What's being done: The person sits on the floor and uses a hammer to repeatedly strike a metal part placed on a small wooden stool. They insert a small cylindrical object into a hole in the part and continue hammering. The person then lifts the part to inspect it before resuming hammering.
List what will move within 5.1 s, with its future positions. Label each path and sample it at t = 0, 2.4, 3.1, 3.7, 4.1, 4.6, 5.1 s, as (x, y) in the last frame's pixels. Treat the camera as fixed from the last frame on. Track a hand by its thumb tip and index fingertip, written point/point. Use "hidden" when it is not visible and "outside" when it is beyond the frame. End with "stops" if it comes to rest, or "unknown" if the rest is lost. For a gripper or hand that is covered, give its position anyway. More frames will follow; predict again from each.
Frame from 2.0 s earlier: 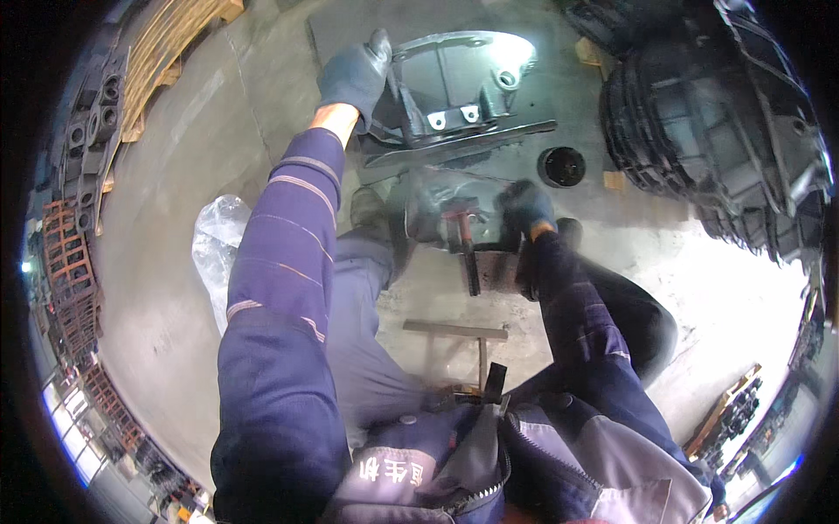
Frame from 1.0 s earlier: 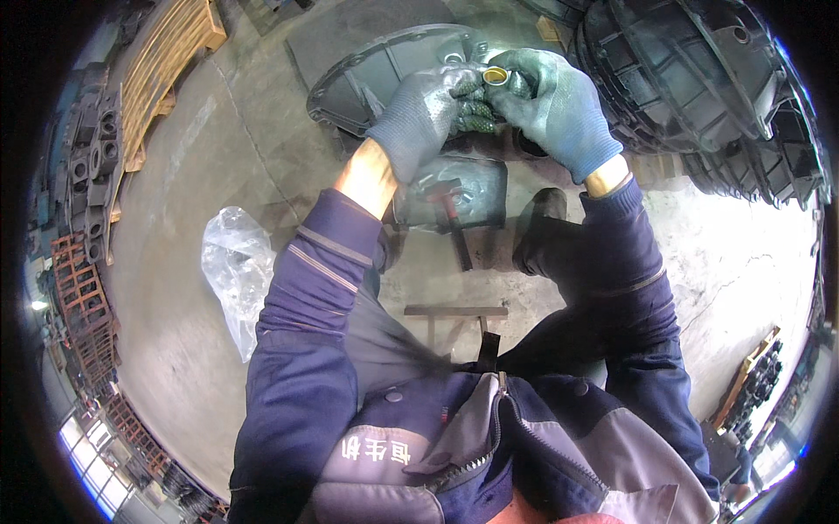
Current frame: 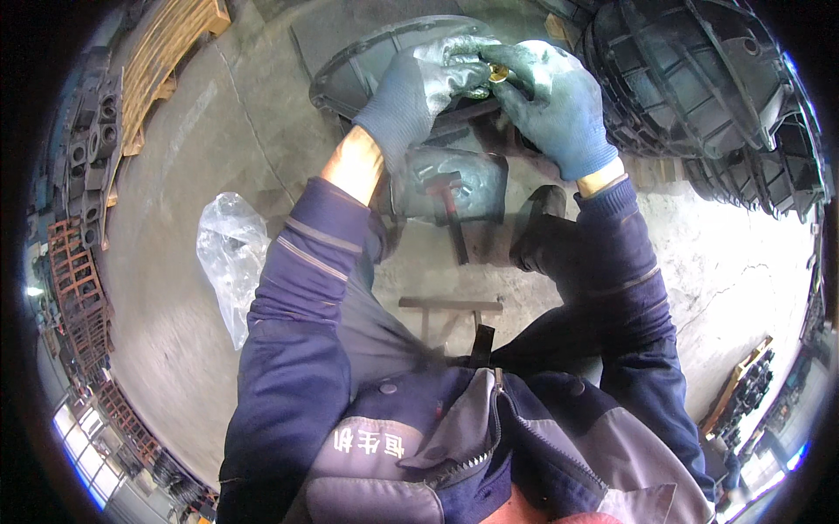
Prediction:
dark metal bell housing: (374, 68) (402, 99) (417, 68) (408, 75) stops
small brass-lined bushing: (498, 73) (535, 135) (483, 38) (452, 53) (453, 50) (455, 50) (462, 47)
left hand: (482, 69)/(494, 52) (389, 12)/(382, 18) (406, 9)/(388, 30) (404, 5)/(389, 25) (405, 6)/(389, 26) (406, 6)/(388, 27) (404, 10)/(384, 33)
right hand: (500, 81)/(493, 53) (534, 136)/(538, 132) (483, 50)/(487, 33) (459, 46)/(468, 41) (459, 44)/(468, 41) (464, 47)/(470, 40) (492, 188)/(499, 185)

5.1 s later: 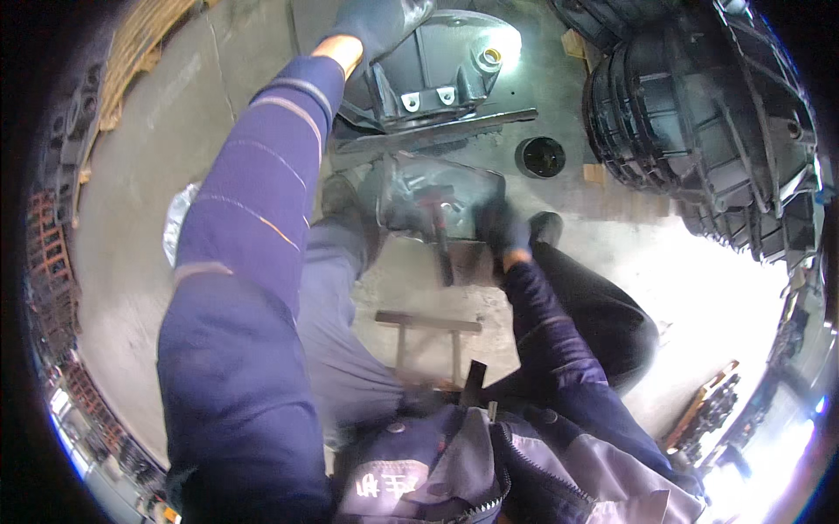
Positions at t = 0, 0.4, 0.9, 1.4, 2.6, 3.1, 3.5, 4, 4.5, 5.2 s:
dark metal bell housing: (422, 72) (425, 70) (430, 69) (428, 69) (413, 101) (419, 80) (430, 73) (431, 69) (427, 68) (419, 82)
red hammer with black grip: (439, 225) (435, 219) (508, 185) (536, 73) (476, 209) (447, 217) stops
steel cylindrical driver plug: (416, 181) (416, 181) (416, 181) (416, 181) (416, 181) (416, 181) (419, 179) (539, 99) (497, 52) (497, 54)
right hand: (487, 207)/(493, 203) (425, 259)/(425, 262) (496, 234)/(492, 233) (546, 135)/(565, 139) (466, 244)/(465, 246) (437, 204)/(437, 198) (420, 186)/(423, 180) (546, 106)/(535, 83) (496, 51)/(507, 35) (433, 246)/(448, 247)

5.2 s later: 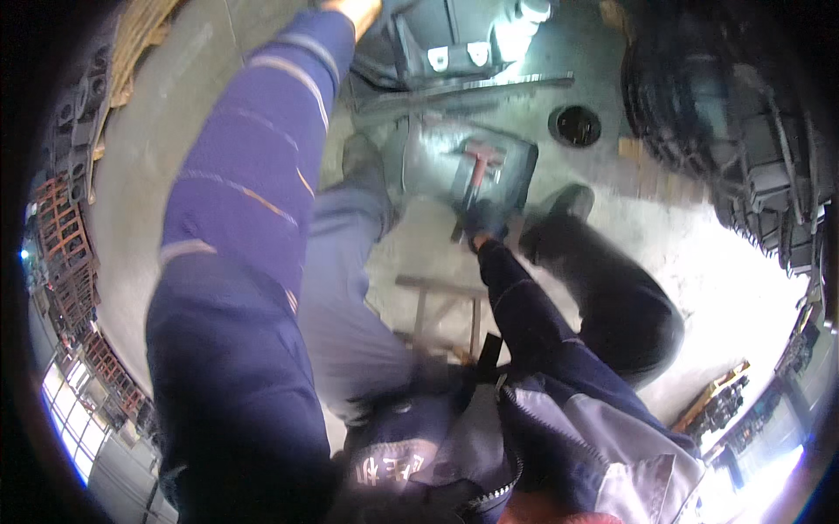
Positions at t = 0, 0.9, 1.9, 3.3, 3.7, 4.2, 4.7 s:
dark metal bell housing: (446, 39) (456, 26) (461, 28) (461, 26) (465, 28) stops
red hammer with black grip: (477, 177) hidden hidden (585, 36) hidden hidden hidden

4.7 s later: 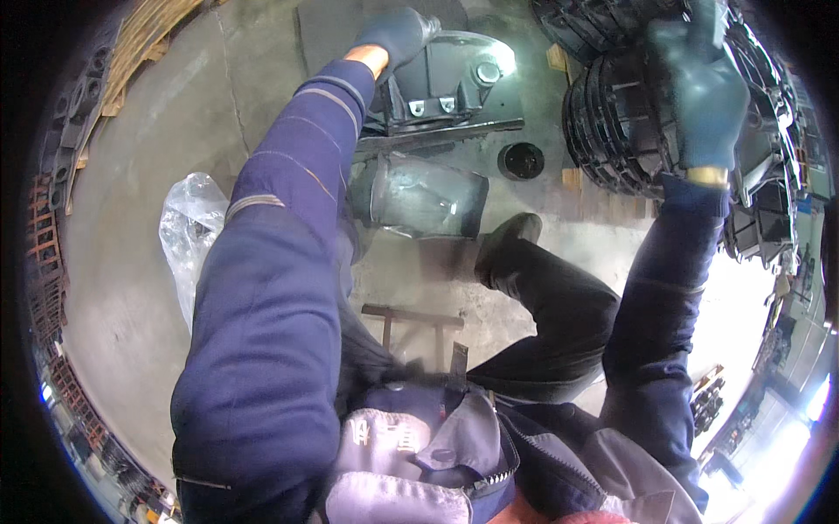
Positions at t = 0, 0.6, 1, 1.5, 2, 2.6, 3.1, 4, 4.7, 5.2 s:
dark metal bell housing: (430, 81) (433, 80) (434, 80) (434, 82) (434, 82) (441, 80) (445, 99) (435, 109) (646, 261) (713, 413)
red hammer with black grip: (705, 20) (683, 12) (492, 163) (442, 223) (425, 228) stops
steel cylindrical driver plug: (486, 72) (486, 72) (486, 72) (486, 72) (502, 64) (462, 192) hidden hidden hidden hidden
left hand: (436, 22)/(416, 31) (437, 23)/(419, 34) (440, 24)/(422, 33) (435, 22)/(416, 33) (437, 23)/(415, 32) (438, 29)/(410, 47) (433, 72)/(420, 68) (442, 84)/(421, 77) (733, 337)/(715, 293) (744, 430)/(744, 410)
right hand: (631, 45)/(649, 60) (604, 64)/(615, 52) (473, 217)/(478, 219) (445, 213)/(457, 213) (502, 70)/(516, 64) (451, 188)/(454, 191) (448, 151)/(455, 146) (431, 190)/(443, 172) (621, 326)/(607, 306) (682, 428)/(681, 413)

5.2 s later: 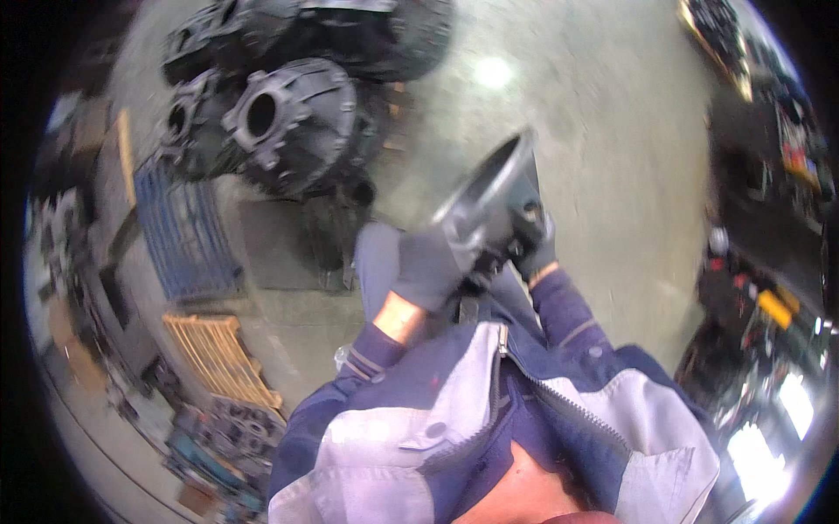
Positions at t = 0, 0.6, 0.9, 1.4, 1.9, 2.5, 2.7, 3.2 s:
dark metal bell housing: (496, 210) (556, 36) outside outside hidden hidden hidden hidden
left hand: (478, 234)/(470, 219) (589, 34)/(560, 27) outside unknown
right hand: (531, 208)/(519, 202) (580, 81)/(576, 66) (583, 55)/(589, 35) outside unknown

